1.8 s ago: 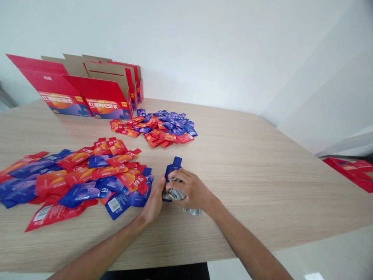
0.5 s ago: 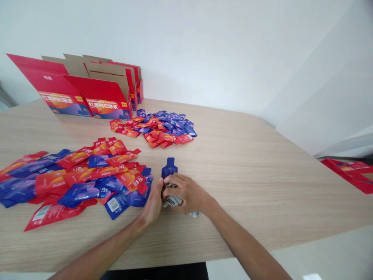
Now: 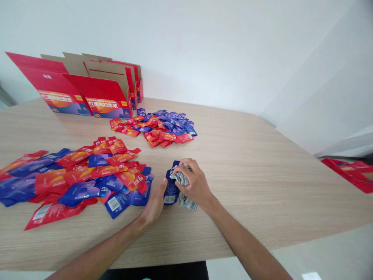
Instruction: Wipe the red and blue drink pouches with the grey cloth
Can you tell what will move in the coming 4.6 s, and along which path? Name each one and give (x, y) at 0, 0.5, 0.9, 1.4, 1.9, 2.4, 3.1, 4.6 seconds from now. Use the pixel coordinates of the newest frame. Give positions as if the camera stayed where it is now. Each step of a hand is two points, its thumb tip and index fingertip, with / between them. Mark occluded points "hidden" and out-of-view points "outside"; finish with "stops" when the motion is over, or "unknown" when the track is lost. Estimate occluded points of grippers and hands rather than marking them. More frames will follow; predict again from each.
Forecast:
grey striped cloth: (184, 187) (185, 187) (191, 181) (190, 181) (191, 180) (193, 176) (191, 179) (182, 196)
blue drink pouch: (171, 186) (173, 186) (113, 146) (81, 160) (80, 161) stops
red drink pouch: hidden hidden hidden hidden hidden (163, 138) (176, 161) (171, 182)
left hand: (167, 177)/(175, 181) (171, 178)/(179, 181) (121, 149)/(112, 135) (98, 153)/(85, 156) (125, 141)/(123, 136) (172, 140)/(171, 133) (176, 156)/(179, 163) (168, 175)/(172, 178)
right hand: (177, 178)/(174, 174) (175, 184)/(173, 180) (186, 174)/(183, 170) (185, 175)/(182, 171) (185, 174)/(182, 169) (186, 172)/(185, 168) (186, 174)/(184, 169) (171, 193)/(169, 189)

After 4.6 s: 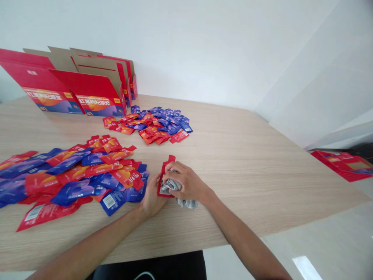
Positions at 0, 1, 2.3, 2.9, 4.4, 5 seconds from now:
grey striped cloth: (177, 191) (175, 192) (183, 179) (187, 175) (176, 193) (178, 189)
left hand: (163, 171)/(168, 174) (159, 170)/(163, 176) (166, 175)/(173, 177) (168, 170)/(169, 167) (161, 165)/(173, 165) (162, 168)/(175, 168)
right hand: (167, 188)/(164, 184) (166, 195)/(163, 190) (176, 171)/(173, 168) (183, 169)/(181, 165) (167, 191)/(163, 188) (169, 187)/(165, 184)

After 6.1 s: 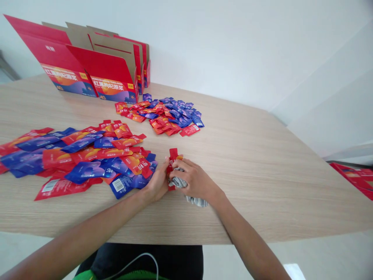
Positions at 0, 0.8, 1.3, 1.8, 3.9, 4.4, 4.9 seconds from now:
grey striped cloth: (184, 187) (191, 176) (193, 174) (194, 173) (197, 169) (193, 175) (194, 176)
red drink pouch: (173, 170) (178, 181) (138, 156) hidden (89, 155) stops
red drink pouch: hidden (138, 116) (138, 116) (138, 116) hidden (164, 159) (181, 176)
left hand: (169, 158)/(184, 160) (178, 160)/(183, 174) (137, 138)/(127, 152) unknown
right hand: (175, 184)/(171, 180) (183, 171)/(180, 166) (184, 168)/(181, 163) (186, 167)/(183, 162) (190, 161)/(188, 156) (184, 170)/(179, 150) (187, 162)/(185, 160)

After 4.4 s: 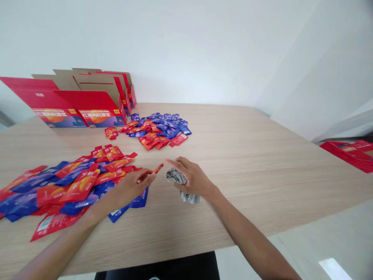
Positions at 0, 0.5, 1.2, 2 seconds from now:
grey striped cloth: (181, 184) (184, 184) (182, 200) (170, 184)
red drink pouch: (150, 174) (169, 188) (165, 190) (161, 194)
left hand: (158, 177)/(155, 182) (167, 173)/(171, 191) unknown
right hand: (174, 181)/(164, 163) (175, 172)/(173, 171) (171, 178)/(170, 174) (164, 180)/(162, 176)

